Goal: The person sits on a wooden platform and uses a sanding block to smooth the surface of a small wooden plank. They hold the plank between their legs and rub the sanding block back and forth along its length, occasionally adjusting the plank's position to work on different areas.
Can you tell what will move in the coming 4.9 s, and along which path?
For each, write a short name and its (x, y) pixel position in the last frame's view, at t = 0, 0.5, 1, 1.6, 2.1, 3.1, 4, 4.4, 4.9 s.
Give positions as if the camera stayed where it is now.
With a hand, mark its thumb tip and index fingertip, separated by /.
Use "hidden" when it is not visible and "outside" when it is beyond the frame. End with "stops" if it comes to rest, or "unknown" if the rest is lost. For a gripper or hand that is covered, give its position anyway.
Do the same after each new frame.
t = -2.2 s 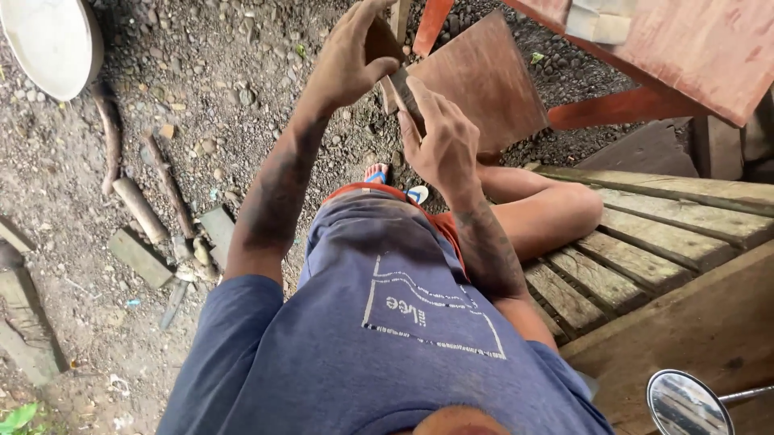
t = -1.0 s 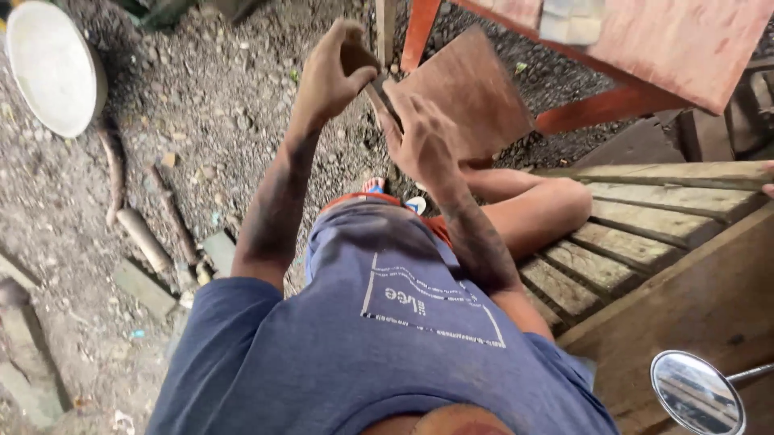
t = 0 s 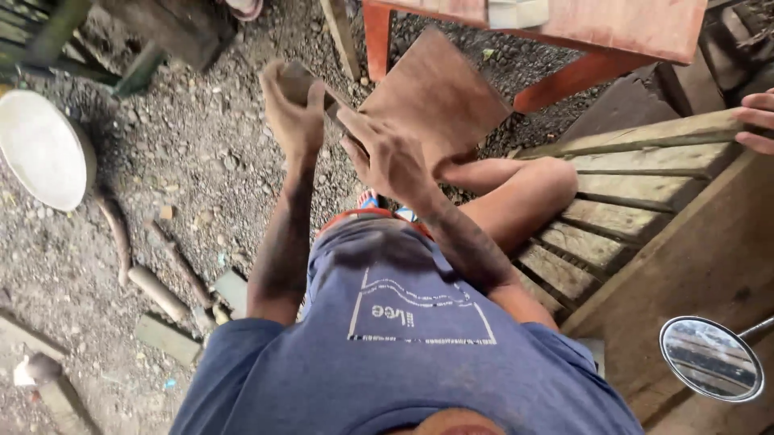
brown sanding block: (298, 85) (299, 90) (294, 79) (295, 89) (301, 79) (298, 83) (297, 87) (298, 69) (298, 89)
small wooden chair with plank backrest: (399, 126) (376, 125) (371, 125) (366, 132) (369, 126) (375, 123) (378, 125) (381, 126) (384, 131)
left hand: (316, 82)/(286, 58) (317, 84)/(276, 64) (312, 77)/(282, 66) (315, 84)/(286, 67) (317, 75)/(293, 63) (316, 85)/(283, 71) (316, 85)/(282, 71) (317, 72)/(285, 66) (317, 84)/(285, 78)

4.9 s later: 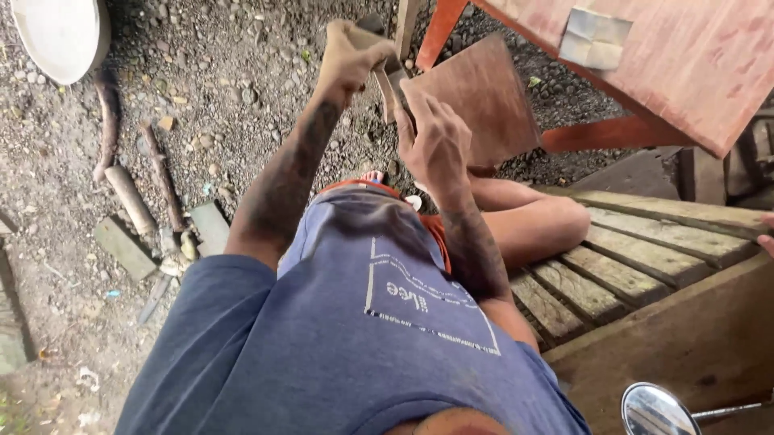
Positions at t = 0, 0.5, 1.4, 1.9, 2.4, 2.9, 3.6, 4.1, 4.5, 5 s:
brown sanding block: (369, 41) (366, 36) (367, 45) (313, 38) (373, 35) (371, 36) (322, 20) (380, 27) (382, 31) (392, 21)
small wooden chair with plank backrest: (446, 114) (446, 110) (443, 108) (438, 103) (432, 102) (435, 101) (401, 4) (421, 8) (434, 25) (444, 39)
left hand: (391, 42)/(359, 25) (391, 40)/(360, 24) (393, 42)/(376, 19) (342, 31)/(322, 24) (400, 54)/(367, 12) (399, 52)/(364, 4) (333, 17)/(320, 23) (391, 50)/outside (391, 50)/(377, 13) (398, 44)/(390, 1)
right hand: (396, 106)/(404, 78) (397, 103)/(404, 75) (396, 105)/(403, 78) (394, 105)/(400, 79) (392, 108)/(403, 79) (394, 106)/(403, 78) (392, 82)/(407, 65) (401, 84)/(411, 70) (398, 90)/(412, 58) (396, 90)/(413, 55)

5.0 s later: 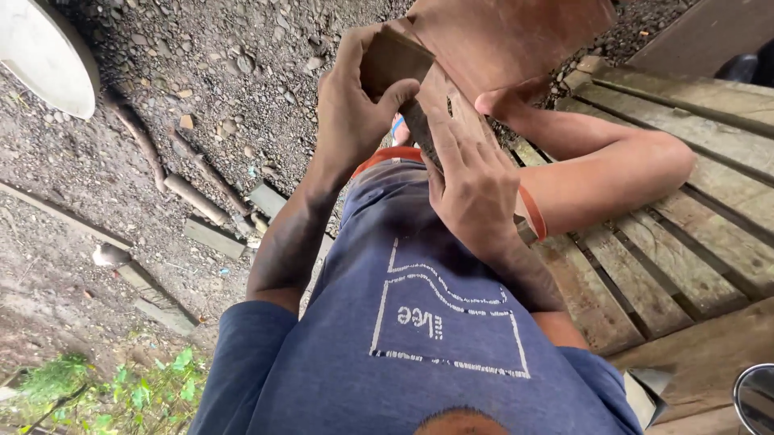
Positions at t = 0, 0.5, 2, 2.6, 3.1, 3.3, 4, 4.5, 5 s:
brown sanding block: (394, 63) (388, 71) (393, 61) (388, 68) (395, 66) (392, 65) (381, 67) (391, 54) (383, 76)
small wooden chair with plank backrest: (472, 66) (467, 69) (481, 85) (477, 94) (476, 98) (477, 97) (478, 94) (481, 96) (489, 98)
left hand: (410, 88)/(384, 38) (407, 86)/(379, 54) (407, 84)/(374, 61) (407, 96)/(381, 51) (411, 87)/(382, 49) (411, 93)/(379, 48) (406, 89)/(370, 48) (410, 83)/(374, 31) (409, 90)/(374, 68)

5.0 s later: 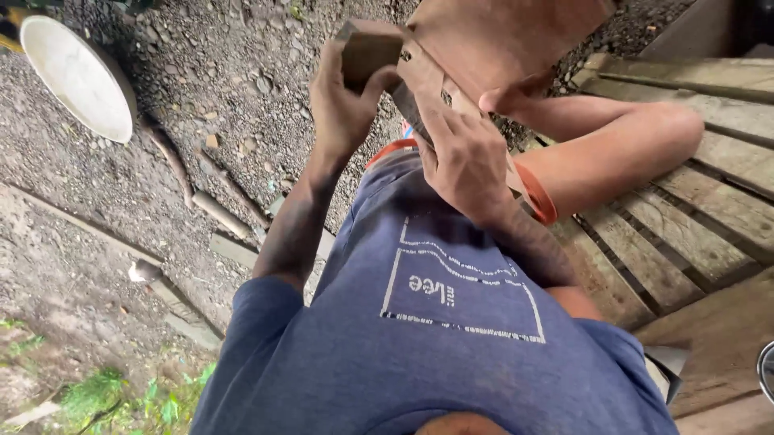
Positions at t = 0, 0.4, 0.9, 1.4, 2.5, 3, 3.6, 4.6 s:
brown sanding block: (371, 56) (381, 41) (378, 51) (371, 65) (370, 68) (373, 62) (365, 54) (358, 53)
left hand: (397, 67)/(363, 49) (403, 62)/(367, 34) (400, 68)/(366, 50) (395, 73)/(360, 51) (392, 76)/(362, 59) (398, 70)/(364, 60) (393, 58)/(356, 34) (387, 63)/(356, 32)

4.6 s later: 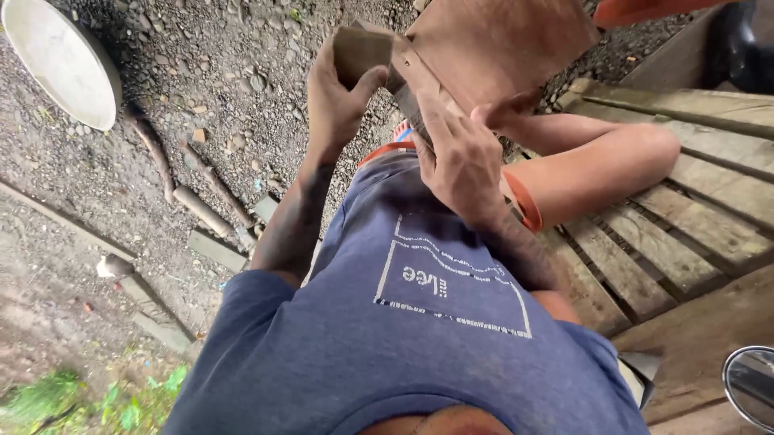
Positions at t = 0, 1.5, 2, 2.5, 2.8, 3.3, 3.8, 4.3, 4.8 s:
brown sanding block: (362, 56) (325, 128) (327, 128) (286, 105) (354, 8) outside (385, 103) (386, 131) (371, 99)
small wooden chair with plank backrest: (462, 75) (445, 60) (452, 63) (448, 63) (463, 54) (451, 63) stops
left hand: (389, 66)/(360, 35) (316, 127)/(314, 139) (316, 128)/(314, 134) (266, 102)/(284, 90) outside/(343, 19) outside/(312, 2) (392, 105)/(388, 93) (391, 121)/(393, 106) (376, 106)/(374, 85)
right hand: (411, 131)/(423, 87) (404, 98)/(391, 101) (395, 68)/(376, 81) (425, 65)/(389, 75) (461, 116)/(447, 102) (420, 103)/(412, 126) (394, 113)/(394, 59) (384, 121)/(378, 110) (381, 90)/(375, 78)

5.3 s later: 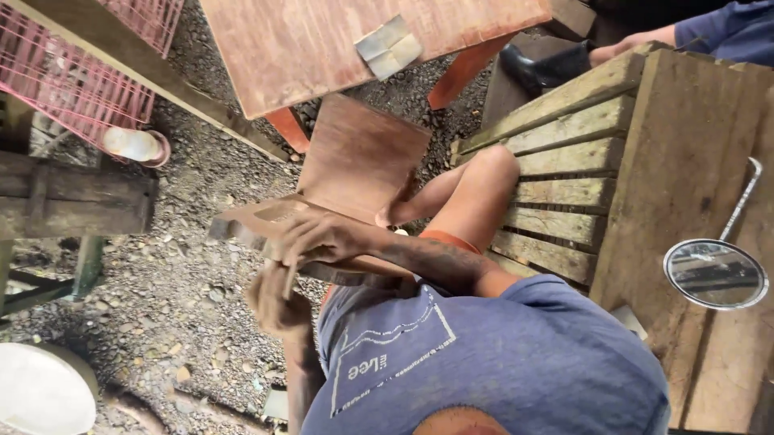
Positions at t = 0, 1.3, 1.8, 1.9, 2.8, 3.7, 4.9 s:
brown sanding block: (288, 273) (263, 253) (282, 268) (263, 251) (310, 275) (282, 273) (267, 251)
left hand: (288, 276)/(288, 267) (270, 265)/(272, 258) (273, 270)/(274, 255) (271, 266)/(267, 249) (310, 281)/(315, 265) (289, 276)/(280, 266) (269, 274)/(264, 256)
right hand: (292, 265)/(286, 267) (276, 251)/(271, 246) (275, 246)/(276, 253) (269, 240)/(272, 251) (306, 261)/(313, 265) (287, 263)/(290, 260) (280, 229)/(313, 220)

